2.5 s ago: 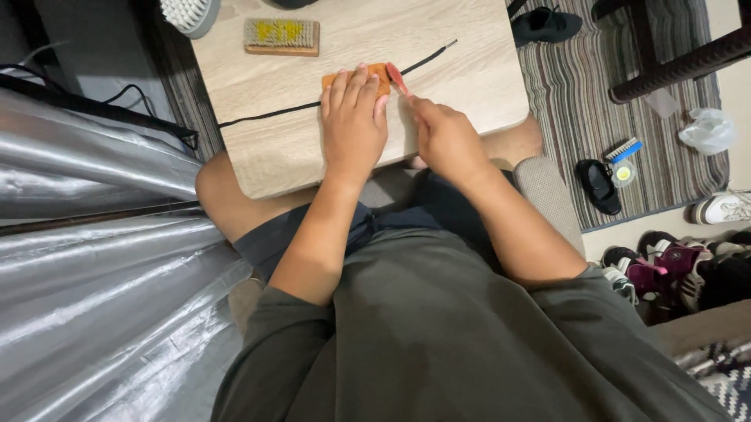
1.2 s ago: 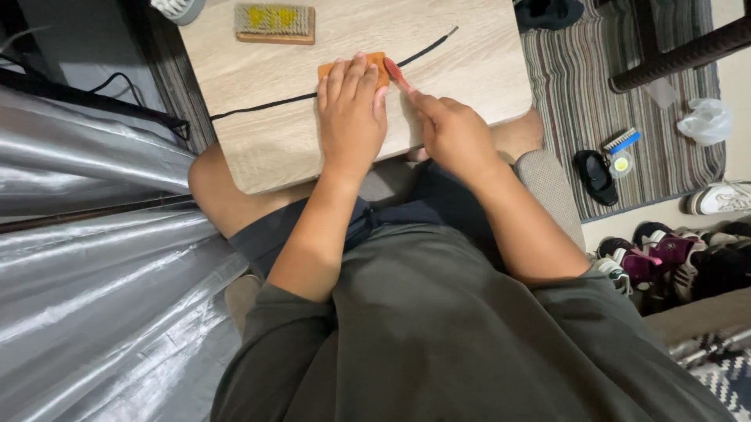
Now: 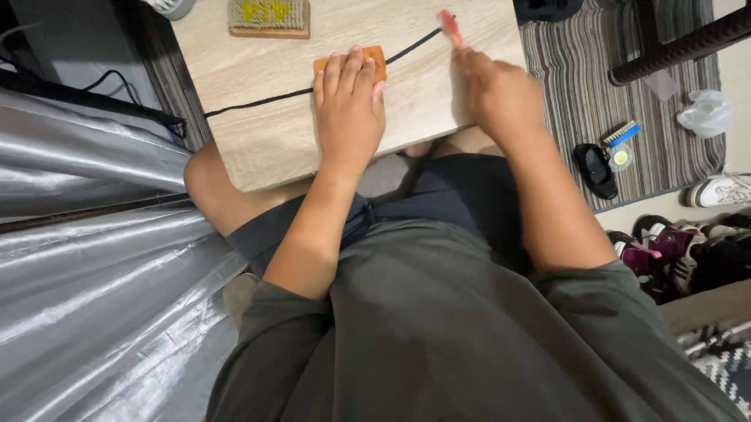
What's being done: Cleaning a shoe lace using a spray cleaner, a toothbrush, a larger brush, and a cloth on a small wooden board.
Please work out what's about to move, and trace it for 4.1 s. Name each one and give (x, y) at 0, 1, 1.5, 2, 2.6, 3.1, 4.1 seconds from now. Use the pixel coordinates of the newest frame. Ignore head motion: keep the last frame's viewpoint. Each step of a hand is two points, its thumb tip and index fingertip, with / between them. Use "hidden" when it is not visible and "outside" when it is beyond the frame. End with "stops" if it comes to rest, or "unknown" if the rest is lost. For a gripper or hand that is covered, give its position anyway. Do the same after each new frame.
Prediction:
red toothbrush: (458, 42) (465, 39) (416, 69) (439, 50) (458, 49) (465, 48) (468, 40)
right hand: (472, 69)/(470, 54) (477, 73)/(472, 54) (431, 99)/(428, 84) (451, 92)/(445, 67) (471, 79)/(468, 67) (478, 79)/(475, 66) (479, 78)/(473, 56)

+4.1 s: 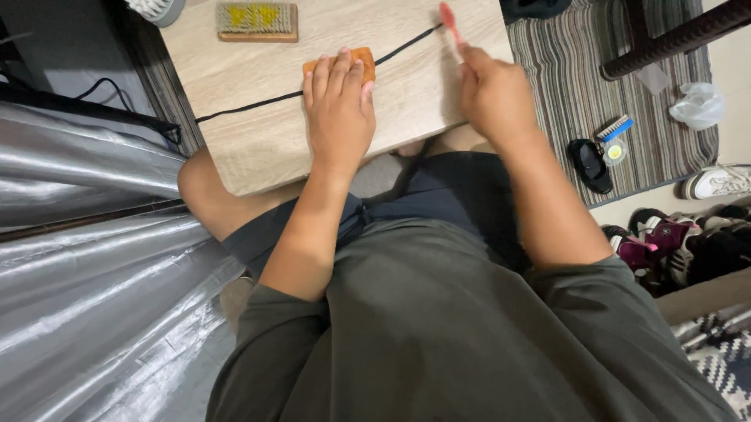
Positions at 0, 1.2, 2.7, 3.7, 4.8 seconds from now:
red toothbrush: (455, 34) (392, 77) (437, 56) (388, 81) (407, 68)
right hand: (467, 72)/(461, 50) (417, 108)/(409, 84) (453, 96)/(444, 69) (409, 113)/(402, 93) (423, 100)/(421, 81)

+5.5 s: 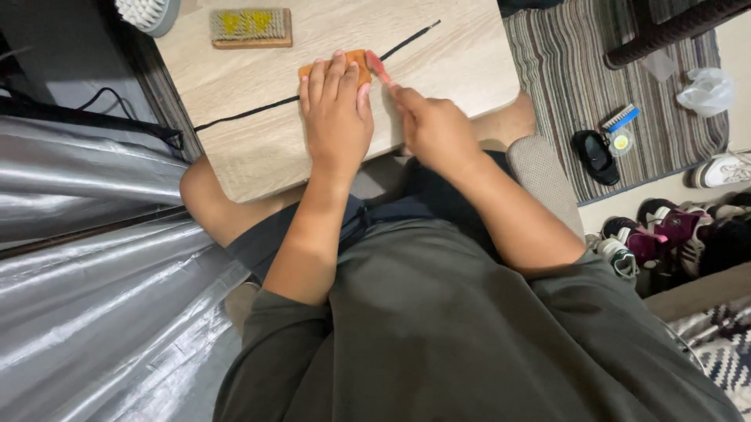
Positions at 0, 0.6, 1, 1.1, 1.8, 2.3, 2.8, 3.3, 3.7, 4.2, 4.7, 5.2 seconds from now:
red toothbrush: (385, 79) (450, 41) (410, 65) (430, 57) (400, 77) (478, 29) outside outside outside (439, 7) stops
folded orange cloth: (334, 71) (338, 70) (337, 68) (338, 69) (338, 69) (337, 71) (336, 68) (337, 70) (336, 70) (333, 72) (337, 80) (345, 85)
left hand: (367, 88)/(356, 65) (369, 88)/(358, 64) (369, 87)/(358, 63) (369, 88)/(358, 63) (368, 87)/(357, 63) (370, 86)/(357, 63) (370, 84)/(356, 62) (369, 84)/(355, 61) (370, 83)/(355, 60) (366, 86)/(352, 60) (319, 116)/(304, 74) (315, 131)/(297, 92)
right hand: (406, 109)/(398, 90) (461, 80)/(454, 59) (428, 100)/(422, 80) (445, 90)/(439, 72) (413, 112)/(412, 89) (491, 63)/(489, 47) (472, 17)/outside outside outside (413, 70)/(396, 43) (333, 110)/(324, 76) (343, 115)/(330, 88)

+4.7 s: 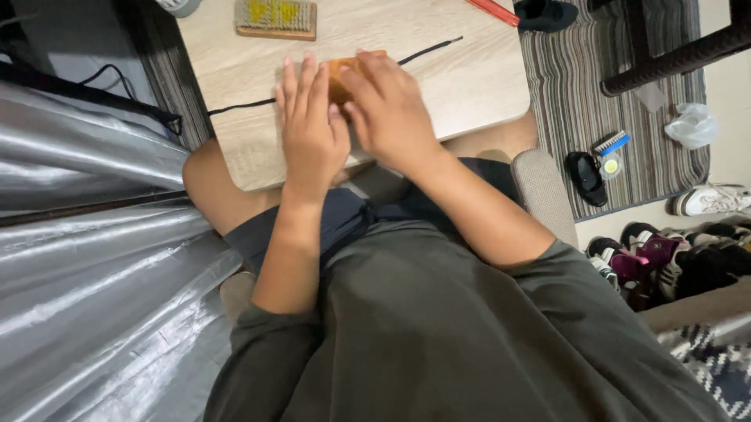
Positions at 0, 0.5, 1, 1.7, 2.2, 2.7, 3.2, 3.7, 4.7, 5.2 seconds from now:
folded orange cloth: (357, 75) (362, 82) (429, 53) (462, 47) (485, 46) (488, 48) (389, 73) (457, 60) (513, 53) (479, 54)
left hand: (334, 109)/(325, 66) (327, 124)/(313, 84) stops
right hand: (349, 104)/(345, 69) (357, 111)/(347, 82) (424, 76)/(414, 53) (454, 70)/(446, 44) (474, 72)/(470, 46) (495, 72)/(493, 40) (382, 100)/(374, 75) (451, 85)/(441, 58) (504, 75)/(500, 48) (478, 72)/(473, 45)

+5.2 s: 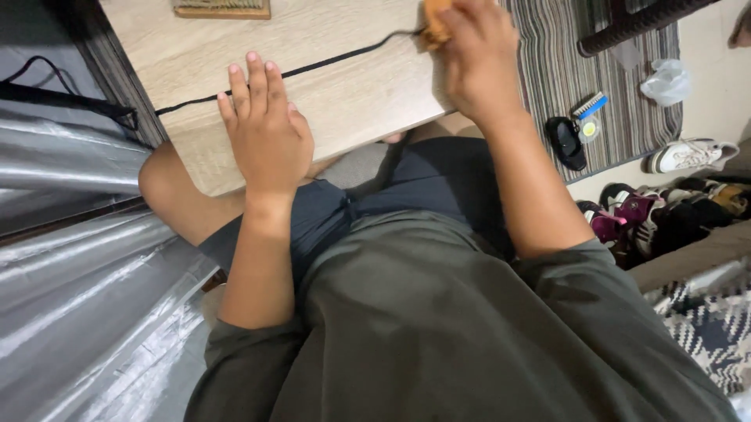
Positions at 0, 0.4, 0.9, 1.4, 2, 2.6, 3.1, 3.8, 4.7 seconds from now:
folded orange cloth: (452, 20) (470, 17) (420, 32) (385, 51) (313, 57) (393, 46) (449, 35) (517, 19) (393, 48)
left hand: (290, 110)/(271, 66) (291, 111)/(273, 64) (292, 110)/(274, 63) (292, 110)/(273, 64) (294, 114)/(279, 80) (292, 112)/(272, 63) stops
right hand: (452, 41)/(444, 11) (466, 37)/(454, 14) (413, 53)/(405, 24) (380, 74)/(369, 51) (306, 96)/(295, 58) (395, 68)/(375, 40) (453, 45)/(434, 18) (522, 24)/(513, 0) (386, 68)/(378, 44)

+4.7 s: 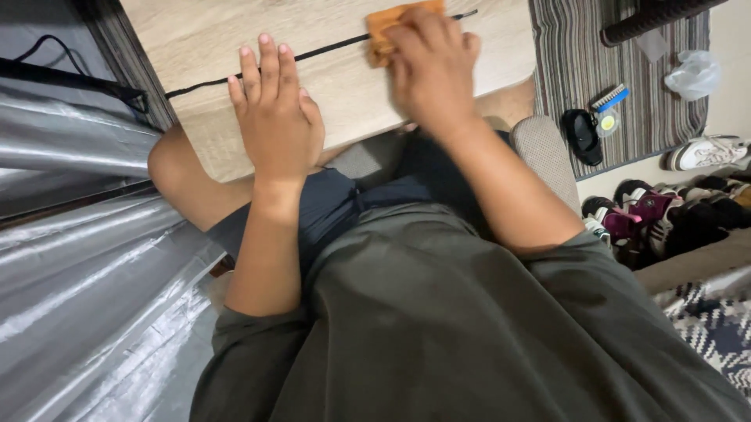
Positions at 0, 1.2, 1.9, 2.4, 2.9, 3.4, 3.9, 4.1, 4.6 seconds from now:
folded orange cloth: (405, 32) (472, 25) (423, 62) (335, 60) (389, 37) (468, 16) (503, 8) (514, 8) (365, 39)
right hand: (397, 53)/(389, 27) outside (398, 99)/(401, 56) (347, 78)/(331, 50) (388, 55)/(372, 32) (466, 30)/(442, 8) (509, 18)/outside (522, 18)/outside (367, 69)/(346, 36)

